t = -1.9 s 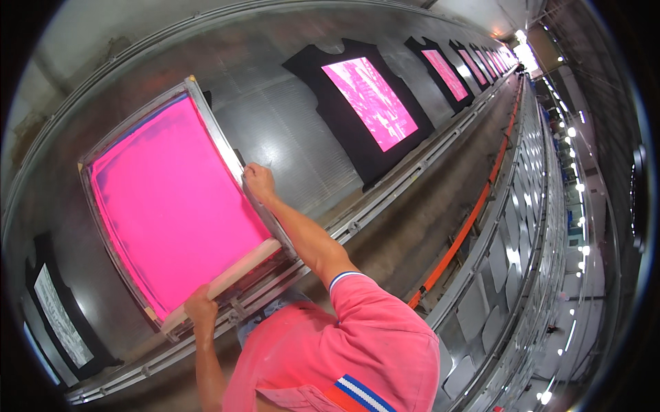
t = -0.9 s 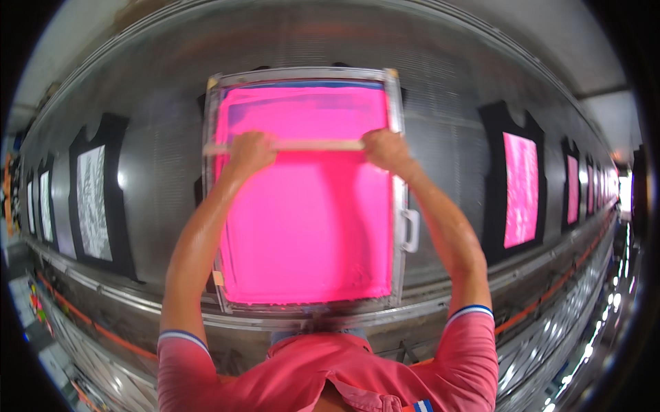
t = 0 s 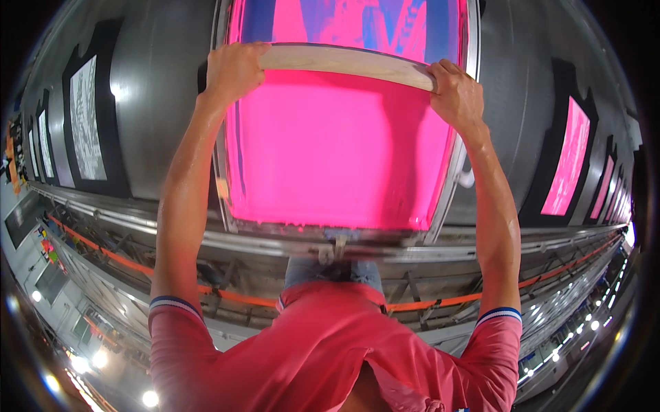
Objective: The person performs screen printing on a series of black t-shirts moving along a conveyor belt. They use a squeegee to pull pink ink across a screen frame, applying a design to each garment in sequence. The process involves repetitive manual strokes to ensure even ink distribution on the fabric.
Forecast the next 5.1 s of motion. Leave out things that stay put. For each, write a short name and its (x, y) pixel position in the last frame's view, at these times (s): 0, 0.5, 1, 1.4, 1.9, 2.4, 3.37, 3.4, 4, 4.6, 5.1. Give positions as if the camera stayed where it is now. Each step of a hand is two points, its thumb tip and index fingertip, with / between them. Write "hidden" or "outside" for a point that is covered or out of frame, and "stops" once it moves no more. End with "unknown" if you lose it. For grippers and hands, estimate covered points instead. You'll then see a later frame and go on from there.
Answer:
wooden squeegee: (342, 61) (323, 212) (319, 232) (352, 57) outside (342, 84) (344, 127) (343, 102) outside (333, 207) (334, 197)
left hand: (252, 64)/(266, 43) (240, 207)/(249, 188) (237, 230)/(249, 211) (250, 58)/(263, 49) outside (245, 87)/(264, 63) (248, 131)/(264, 113) (248, 103)/(265, 86) outside (254, 205)/(265, 183) (303, 202)/(306, 186)
right hand: (439, 82)/(432, 71) (391, 220)/(387, 213) (387, 248)/(385, 235) (446, 77)/(441, 71) outside (440, 105)/(428, 91) (433, 142)/(418, 131) (441, 115)/(424, 104) (453, 22)/(434, 10) (408, 214)/(406, 204) (428, 173)/(446, 145)

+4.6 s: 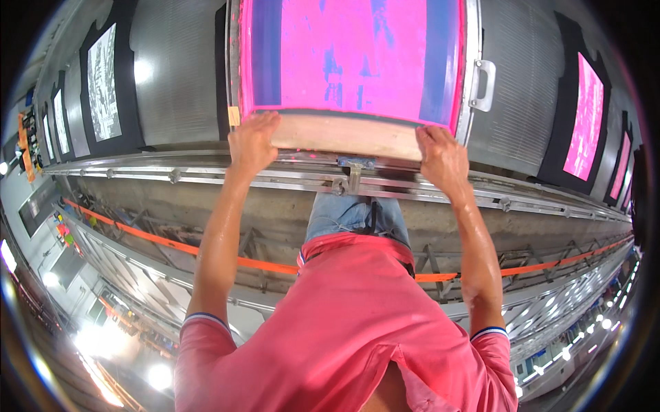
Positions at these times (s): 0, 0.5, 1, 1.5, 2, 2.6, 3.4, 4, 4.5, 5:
metal screen printing frame with pink ink: (353, 46) (353, 46) (351, 27) (351, 26) (350, 26) (468, 46) (479, 56) (357, 29) (347, 25) (352, 36)
wooden squeegee: (346, 136) (348, 130) (352, 138) (351, 139) (351, 141) (446, 178) (454, 180) (354, 140) (350, 122) (345, 97)
left hand: (265, 139)/(278, 116) (316, 134)/(319, 118) (318, 143)/(329, 130) (318, 144)/(325, 132) (319, 147)/(334, 129) (432, 183)/(435, 171) (442, 184)/(446, 174) (330, 147)/(340, 132) (320, 123)/(324, 118) (310, 93)/(316, 91)
right hand: (427, 145)/(423, 135) (442, 98)/(458, 75) (480, 57)/(475, 56) (483, 58)/(477, 58) (485, 53)/(480, 53) (588, 128)/(587, 123) (583, 139)/(583, 134) (489, 59)/(486, 57) (481, 56)/(479, 55) (475, 50)/(479, 46)

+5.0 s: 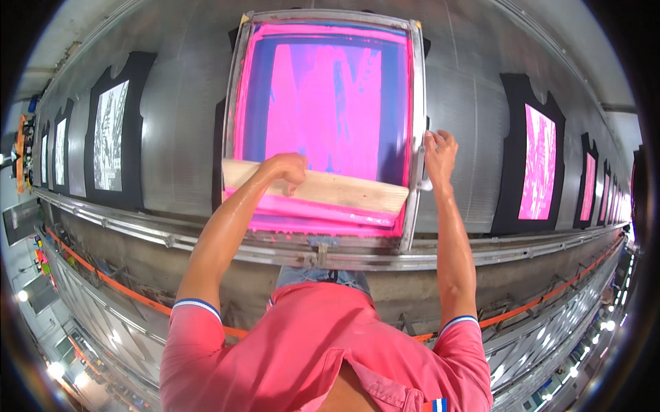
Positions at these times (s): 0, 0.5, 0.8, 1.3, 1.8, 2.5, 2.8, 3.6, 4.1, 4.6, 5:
metal screen printing frame with pink ink: (324, 122) (324, 122) (324, 122) (324, 122) (324, 122) (318, 120) (322, 119) (228, 119) (224, 125) (226, 126) (219, 122)
wooden squeegee: (316, 188) (331, 38) (328, 43) (321, 150) (316, 234) (319, 225) (319, 225) (215, 220) (211, 167) (213, 30) (213, 64)
left hand: (288, 185)/(293, 183) (275, 41)/(277, 37) (264, 47)/(277, 38) (253, 154)/(264, 135) (254, 235)/(265, 219) (291, 231)/(299, 217) (295, 232)/(299, 220) (199, 224)/(205, 214) (186, 172)/(193, 167) (199, 35)/(204, 32) (191, 71)/(203, 62)
right hand: (421, 137)/(425, 132) (395, 45)/(394, 43) (394, 48)/(388, 43) (390, 155)/(384, 145) (374, 238)/(373, 233) (425, 135)/(423, 134) (432, 136)/(430, 135) (316, 121)/(323, 122) (300, 131)/(307, 128) (302, 148)/(309, 147) (295, 146)/(304, 143)

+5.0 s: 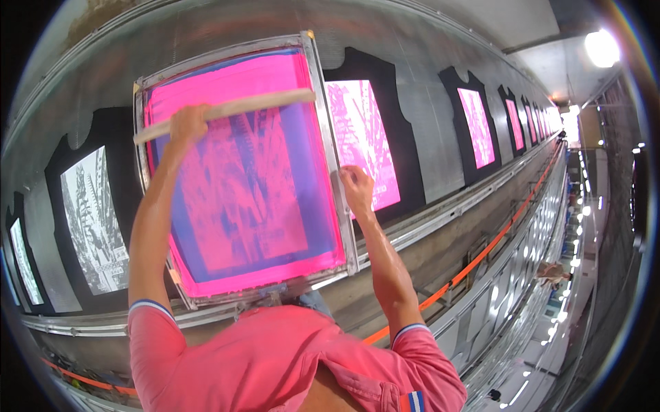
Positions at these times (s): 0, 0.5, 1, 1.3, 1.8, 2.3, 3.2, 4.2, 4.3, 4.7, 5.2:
metal screen printing frame with pink ink: (242, 170) (235, 168) (185, 170) (128, 188) (110, 202) (105, 207) (116, 228) stops
wooden squeegee: (225, 110) (257, 274) (208, 277) (152, 288) (130, 293) (121, 295) (114, 274) (86, 149) (87, 157) (97, 219) (124, 297)
left hand: (200, 120)/(209, 108) (237, 286)/(240, 267) (184, 293)/(190, 280) (136, 298)/(138, 288) (115, 303)/(117, 294) (108, 302)/(111, 294) (105, 280)/(108, 271) (59, 165)/(63, 161) (59, 176)/(66, 166) (70, 232)/(73, 222) (98, 303)/(98, 295)
right hand: (343, 172)/(344, 168) (331, 157)/(332, 155) (269, 162)/(271, 160) (186, 190)/(193, 183) (157, 207)/(164, 200) (148, 209)/(156, 202) (147, 208)/(153, 200) (120, 126)/(118, 120) (120, 137)/(117, 132) (131, 206)/(125, 199) (159, 292)/(153, 285)

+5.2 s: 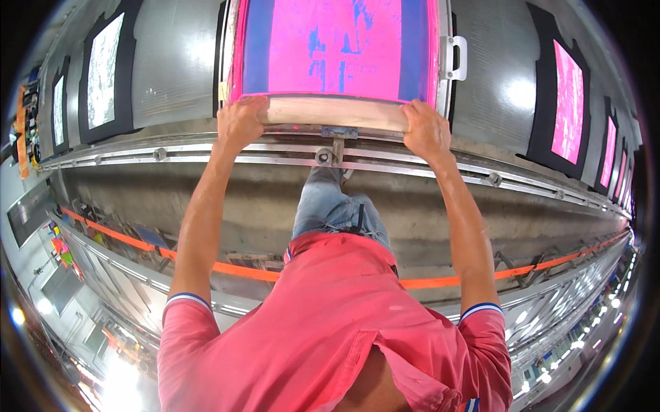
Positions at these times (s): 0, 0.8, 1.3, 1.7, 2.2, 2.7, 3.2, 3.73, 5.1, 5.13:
metal screen printing frame with pink ink: (336, 46) (336, 46) (336, 46) (336, 46) (336, 46) (336, 46) (341, 31) (337, 26) (352, 24) (350, 25)
wooden squeegee: (334, 111) outside outside outside (334, 105) (330, 111) (333, 120) (331, 124) outside outside
left hand: (254, 114)/(267, 101) outside outside (256, 2)/outside (247, 108)/(262, 93) (263, 112)/(266, 103) (312, 129)/(313, 112) (308, 125)/(319, 114) outside outside
right hand: (412, 124)/(406, 112) outside outside (422, 12)/(411, 0) (412, 117)/(405, 107) (412, 80)/(418, 61) (461, 52)/(458, 51) (460, 45)/(456, 44) (470, 57)/(467, 56) (470, 56)/(467, 56)

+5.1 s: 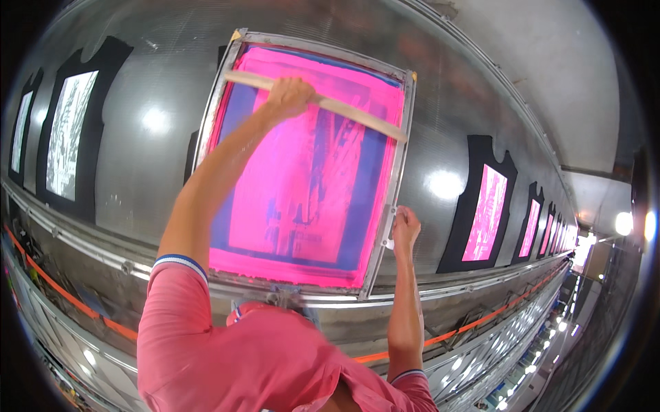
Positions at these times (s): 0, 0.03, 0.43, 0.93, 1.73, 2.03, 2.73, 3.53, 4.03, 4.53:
metal screen printing frame with pink ink: (304, 165) (302, 164) (296, 151) (296, 136) (123, 108) (114, 113) (111, 118) (118, 139) stops
wooden squeegee: (318, 101) (317, 109) (280, 260) (254, 272) (83, 212) (70, 207) (68, 201) (80, 94) (89, 64) (66, 145)
left hand: (305, 92)/(308, 93) (303, 103)/(307, 103) (269, 261)/(275, 248) (246, 276)/(248, 266) (70, 211)/(74, 204) (57, 206)/(61, 199) (57, 199)/(60, 194) (70, 97)/(75, 91) (67, 71)/(76, 63) (49, 143)/(56, 134)
right hand: (400, 211)/(397, 209) (400, 210)/(398, 208) (399, 195)/(396, 194) (407, 191)/(409, 185) (137, 138)/(143, 135) (113, 140)/(119, 138) (113, 139)/(119, 137) (101, 95)/(104, 93) (110, 61)/(114, 56) (86, 150)/(87, 141)

